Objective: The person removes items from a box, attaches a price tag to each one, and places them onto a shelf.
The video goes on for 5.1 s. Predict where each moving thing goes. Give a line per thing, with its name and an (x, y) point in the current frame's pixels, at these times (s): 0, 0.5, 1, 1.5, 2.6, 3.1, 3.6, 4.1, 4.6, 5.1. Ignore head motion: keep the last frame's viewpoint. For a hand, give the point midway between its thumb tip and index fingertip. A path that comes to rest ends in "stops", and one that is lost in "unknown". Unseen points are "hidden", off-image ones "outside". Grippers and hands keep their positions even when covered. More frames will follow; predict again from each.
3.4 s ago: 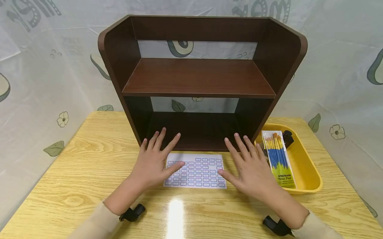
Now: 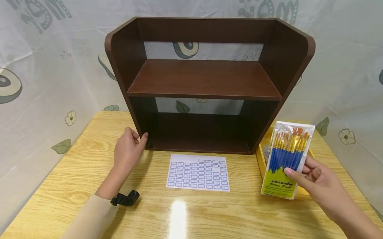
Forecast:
pack of artist paintbrushes: (287, 161) (248, 175) (233, 191) (227, 192) (221, 192) (218, 201) stops
sheet of price labels: (198, 172) (198, 172) (198, 172) (193, 178) (175, 158) (191, 156) (203, 177) (204, 184) (206, 186) (209, 187)
left hand: (146, 138) (181, 162) (194, 168) (188, 174) (172, 159) (183, 159) (202, 173) (211, 178) (213, 178) (218, 177)
right hand: (289, 162) (254, 174) (238, 188) (231, 191) (229, 194) (237, 179) (232, 171) (223, 173) (224, 174) (228, 170)

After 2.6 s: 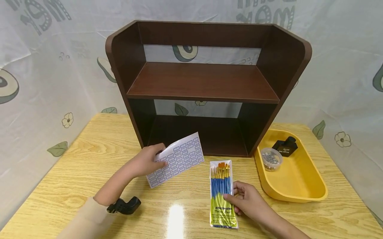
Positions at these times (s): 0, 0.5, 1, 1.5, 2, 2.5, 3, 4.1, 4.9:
sheet of price labels: (174, 160) (190, 158) (203, 179) (204, 186) (205, 189) (208, 190) (210, 190) (210, 188) (206, 187)
left hand: (171, 161) (182, 162) (201, 175) (210, 180) (212, 180) (217, 179) (218, 176) (218, 173) (210, 176)
right hand: (228, 197) (236, 181) (231, 173) (222, 175) (223, 176) (227, 172) (227, 167) (228, 168) (228, 174)

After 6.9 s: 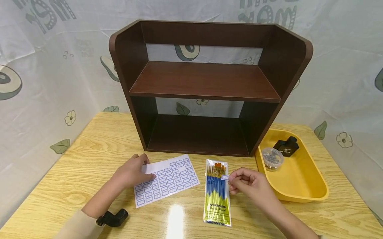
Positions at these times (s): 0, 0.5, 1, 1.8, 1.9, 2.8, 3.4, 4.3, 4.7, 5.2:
pack of artist paintbrushes: (217, 191) (217, 191) (217, 191) (217, 191) (217, 191) (217, 191) (217, 191) (209, 173) (206, 167) (205, 164)
left hand: (156, 172) (173, 164) (205, 176) (210, 181) (210, 181) (209, 182) (209, 182) (203, 164) (198, 159) (196, 156)
right hand: (233, 180) (230, 180) (226, 180) (222, 179) (222, 179) (222, 179) (219, 179) (222, 188) (222, 197) (220, 194)

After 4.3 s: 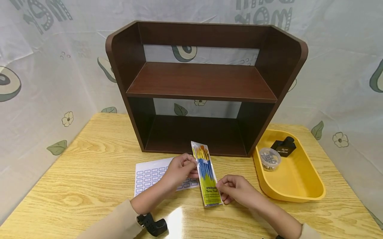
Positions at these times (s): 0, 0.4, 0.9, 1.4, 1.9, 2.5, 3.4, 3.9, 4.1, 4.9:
pack of artist paintbrushes: (206, 173) (203, 167) (201, 164) (199, 159) (193, 156) (212, 95) (207, 72) (208, 77) stops
left hand: (200, 164) (196, 159) (194, 157) (180, 150) (139, 127) (142, 123) stops
right hand: (219, 188) (220, 197) (217, 194) (218, 191) (220, 192) (223, 132) (214, 90) (217, 92) (219, 94) (223, 97)

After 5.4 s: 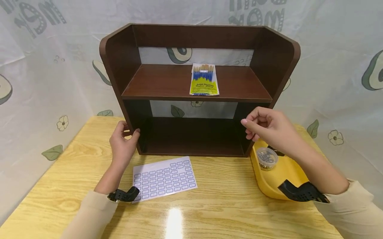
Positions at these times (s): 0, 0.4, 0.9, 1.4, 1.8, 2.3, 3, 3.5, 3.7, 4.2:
round clear tub of metal pins: (267, 159) (267, 159) (266, 158) (267, 158) (268, 158) (270, 153) (265, 158) (230, 175) (220, 178) (212, 181)
right hand: (248, 126) (266, 145) (266, 155) (266, 158) (268, 158) (272, 154) (266, 160) (230, 175) (220, 179) (213, 183)

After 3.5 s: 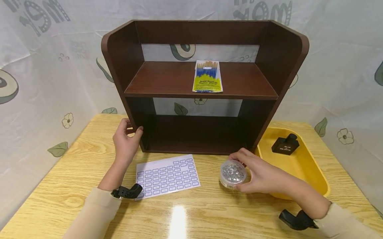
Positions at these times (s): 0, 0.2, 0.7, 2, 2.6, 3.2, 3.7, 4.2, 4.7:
sheet of price labels: (168, 176) (168, 176) (168, 176) (167, 177) (166, 179) (162, 175) (178, 158) (186, 161) (187, 165)
round clear tub of metal pins: (233, 174) (223, 177) (215, 180) (213, 182) stops
left hand: (142, 124) (142, 124) (143, 125) (164, 162) (170, 172) (168, 164) (183, 153) (195, 154) (198, 155)
right hand: (234, 174) (224, 178) (216, 182) (214, 181) (213, 175) (218, 161) (209, 153) (204, 150) (204, 151)

